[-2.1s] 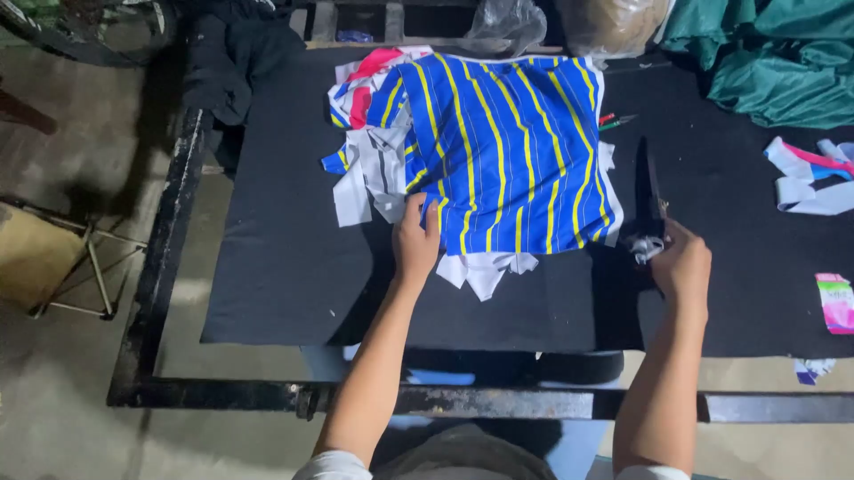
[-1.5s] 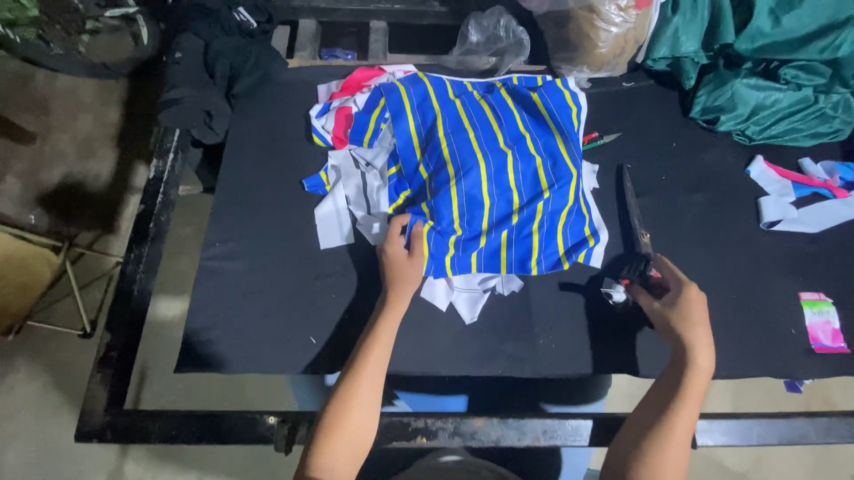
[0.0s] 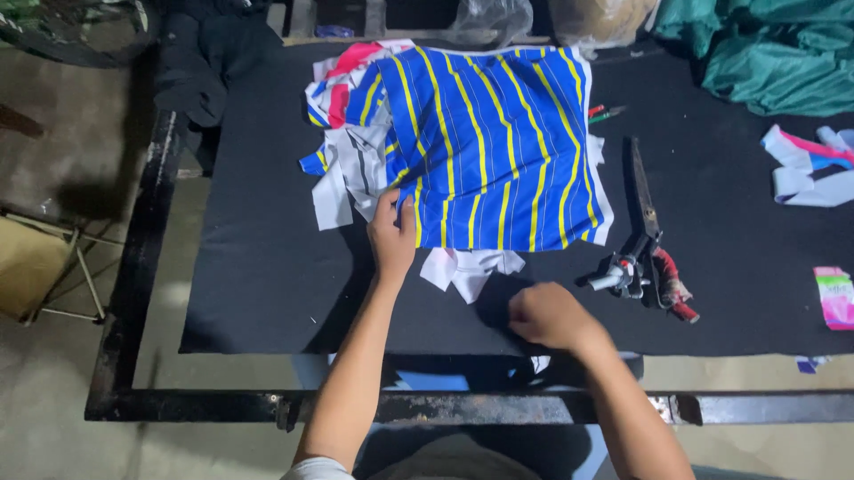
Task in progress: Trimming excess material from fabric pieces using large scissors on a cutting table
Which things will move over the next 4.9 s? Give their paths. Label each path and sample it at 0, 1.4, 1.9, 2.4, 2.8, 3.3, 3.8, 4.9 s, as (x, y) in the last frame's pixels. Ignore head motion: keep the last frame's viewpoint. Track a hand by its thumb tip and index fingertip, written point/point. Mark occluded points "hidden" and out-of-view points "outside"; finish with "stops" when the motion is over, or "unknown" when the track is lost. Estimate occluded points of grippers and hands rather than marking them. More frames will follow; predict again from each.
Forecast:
blue fabric with yellow stripes: (496, 149) (492, 152) (488, 144) (494, 151) (491, 154) (505, 222) outside (507, 144)
left hand: (410, 197)/(407, 195) (405, 202)/(400, 200) (407, 207)/(404, 205) (443, 214)/(445, 217) (415, 210)/(421, 200) (461, 301)/(468, 279) outside (473, 209)/(457, 221)
right hand: (516, 321)/(521, 323) (538, 255)/(546, 232) (582, 238)/(580, 227) (560, 244)/(577, 215) (593, 247)/(587, 218) (599, 282)/(581, 277) (714, 15)/outside (585, 211)/(601, 176)

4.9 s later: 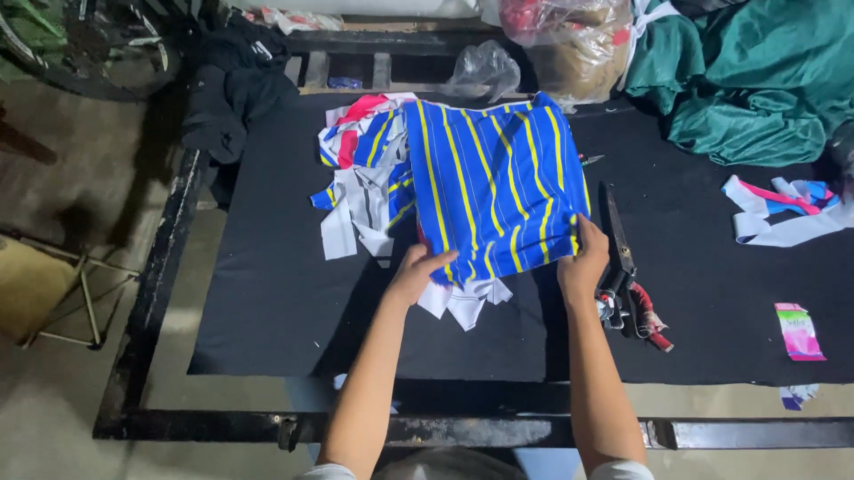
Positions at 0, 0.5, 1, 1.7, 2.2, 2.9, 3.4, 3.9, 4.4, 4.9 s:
large scissors with wrapped handles: (626, 264) (626, 264) (623, 253) (615, 247) (613, 245) (612, 242) (601, 270) (493, 379) (484, 374) (471, 342)
left hand: (466, 242)/(452, 253) (458, 234)/(460, 241) (465, 264)/(455, 252) (458, 243)/(448, 223) (456, 242)/(448, 228) (454, 234)/(452, 234) (439, 231)/(439, 225) (435, 236)/(435, 226) (437, 243)/(435, 229) (445, 248)/(436, 230)
right hand: (567, 246)/(580, 216) (579, 246)/(583, 220) (614, 273)/(636, 265) (637, 264)/(646, 265) (628, 277)/(623, 277) (602, 274)/(617, 267) (631, 279)/(594, 282) (520, 467)/(485, 415) (501, 425)/(470, 410) (470, 402)/(460, 382)

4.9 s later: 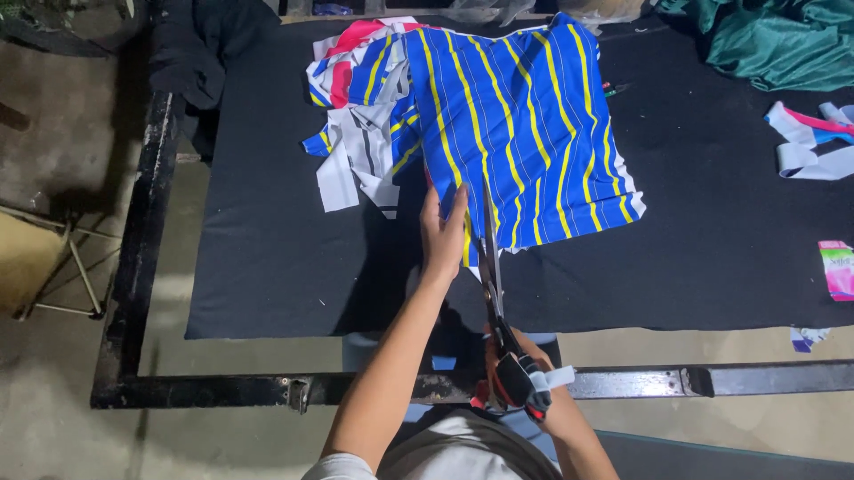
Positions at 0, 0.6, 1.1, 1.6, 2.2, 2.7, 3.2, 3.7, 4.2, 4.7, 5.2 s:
large scissors with wrapped handles: (494, 296) (491, 279) (493, 280) (493, 280) (493, 280) (492, 281) (492, 281) (493, 281) (604, 289) (686, 202) (687, 207)
left hand: (462, 191)/(450, 173) (464, 193)/(452, 170) (459, 194)/(447, 171) (460, 192)/(450, 171) (458, 192)/(447, 170) (458, 191)/(449, 170) (458, 191)/(448, 171) (458, 191)/(451, 171) (456, 185)/(445, 176) (440, 182)/(436, 183) (439, 183)/(442, 184)
right hand: (493, 360)/(481, 339) (498, 343)/(483, 325) (497, 341)/(484, 323) (495, 339)/(485, 321) (492, 336)/(483, 325) (490, 337)/(485, 323) (490, 336)/(484, 321) (490, 338)/(486, 324) (607, 363)/(605, 343) (678, 241)/(690, 242) (612, 229)/(636, 204)

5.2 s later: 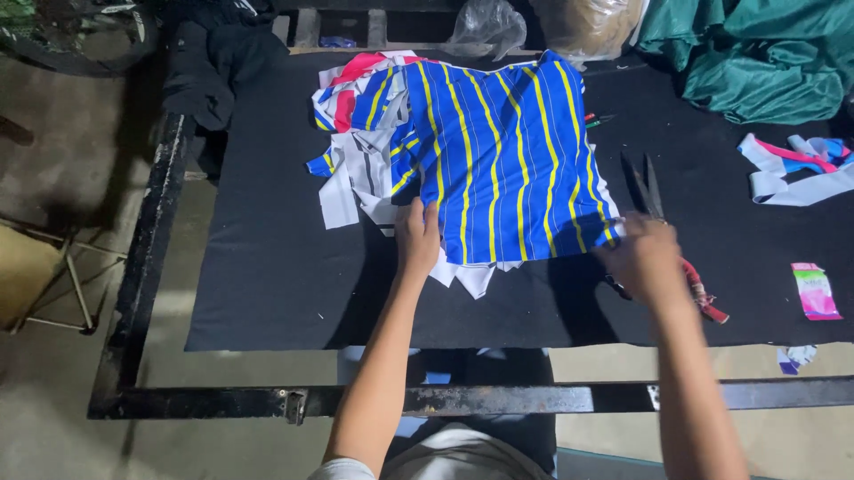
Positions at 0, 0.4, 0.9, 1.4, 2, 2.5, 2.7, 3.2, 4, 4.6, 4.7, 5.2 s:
blue fabric with yellow stripes: (507, 160) (500, 152) (499, 185) (541, 79) (487, 148) (484, 148) (486, 150) (487, 157) (490, 161) (488, 159) stops
large scissors with wrapped handles: (658, 220) (658, 220) (658, 220) (658, 220) (658, 220) (658, 220) (658, 220) (658, 220) (648, 217) (624, 200) (623, 196) (623, 203)
left hand: (433, 203)/(435, 205) (433, 197)/(431, 203) (450, 173)/(423, 166) (441, 106)/(430, 85) (446, 189)/(440, 193) (437, 199)/(432, 197) (428, 195)/(427, 196) (443, 194)/(421, 204) (433, 197)/(422, 195) (451, 186)/(443, 188) (451, 184)/(441, 189) (450, 185)/(434, 191)
right hand: (596, 249)/(618, 225) (621, 245)/(624, 241) (644, 186)/(627, 175) (714, 117)/(700, 130) (592, 210)/(595, 197) (605, 223)/(607, 234) (598, 226)/(604, 242) (577, 220)/(590, 229) (636, 235)/(653, 229) (622, 237)/(633, 233) (620, 239)/(631, 235) (615, 241)/(630, 224)

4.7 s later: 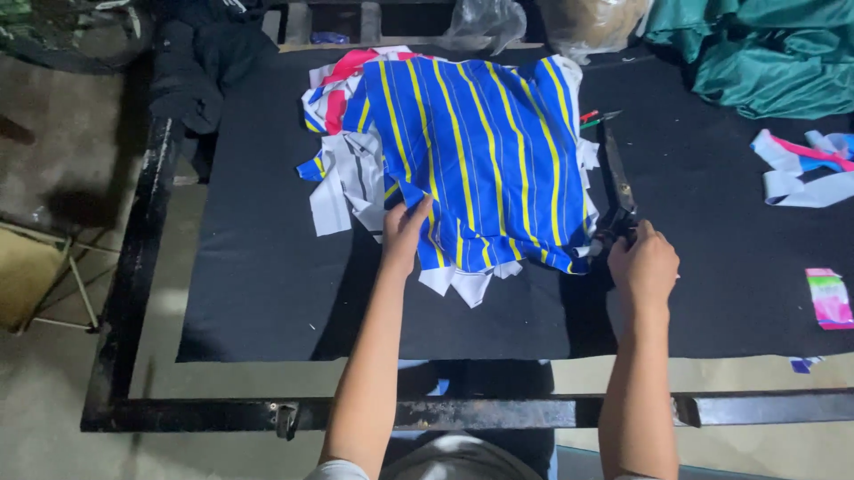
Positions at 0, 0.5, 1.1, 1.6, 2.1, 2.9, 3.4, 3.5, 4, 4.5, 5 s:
large scissors with wrapped handles: (626, 199) (625, 207) (621, 216) (516, 296) (455, 344) (457, 336) (461, 323) (455, 321) (438, 301) (442, 307) (443, 308)
left hand: (442, 192)/(433, 194) (441, 192)/(427, 196) (443, 203)/(440, 203) (433, 200)/(433, 206) (418, 200)/(422, 199) (413, 205)/(418, 197) (426, 211)/(434, 205) (421, 213)/(434, 210) (415, 208)/(428, 208) (414, 208)/(420, 203) (425, 201)/(420, 202)
right hand: (623, 243)/(634, 239) (618, 246)/(634, 228) (634, 222)/(620, 230) (608, 299)/(535, 295) (486, 366)/(449, 393) (483, 385)/(454, 367) (486, 380)/(451, 345) (475, 370)/(442, 341) (449, 347)/(444, 338) (447, 355)/(426, 354) (457, 359)/(444, 348)

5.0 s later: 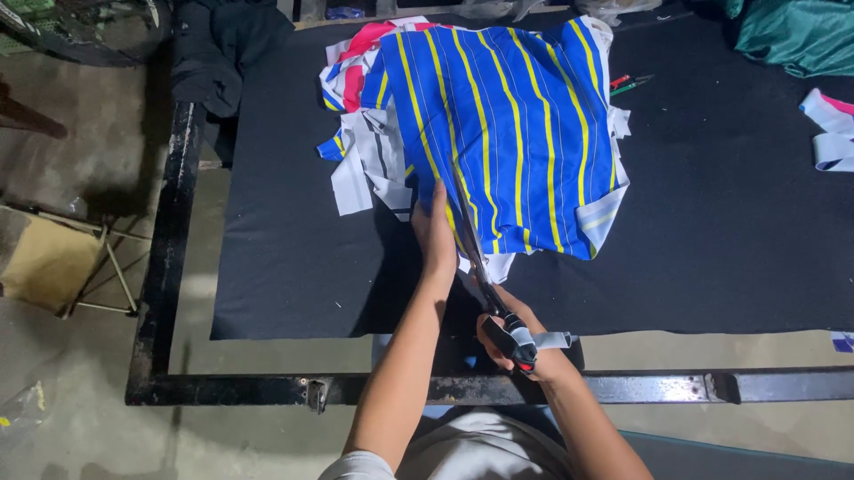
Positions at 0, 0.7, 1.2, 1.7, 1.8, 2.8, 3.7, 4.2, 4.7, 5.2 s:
large scissors with wrapped handles: (480, 273) (478, 269) (478, 270) (481, 273) (481, 273) (481, 274) (513, 301) (718, 232) (701, 216) (704, 223)
left hand: (450, 175)/(444, 177) (440, 187)/(454, 195) (441, 188)/(452, 194) (442, 191)/(456, 200) (441, 192)/(456, 200) (443, 182)/(438, 190) (429, 189)/(419, 192) (412, 176)/(411, 177) (418, 176)/(416, 167) (458, 190)/(430, 177)
right hand: (486, 334)/(473, 324) (481, 317)/(470, 310) (478, 322)/(478, 327) (484, 310)/(475, 322) (480, 310)/(477, 331) (467, 308)/(479, 335) (517, 361)/(525, 308) (723, 295)/(709, 275) (662, 261)/(713, 251) (595, 227)/(588, 201)

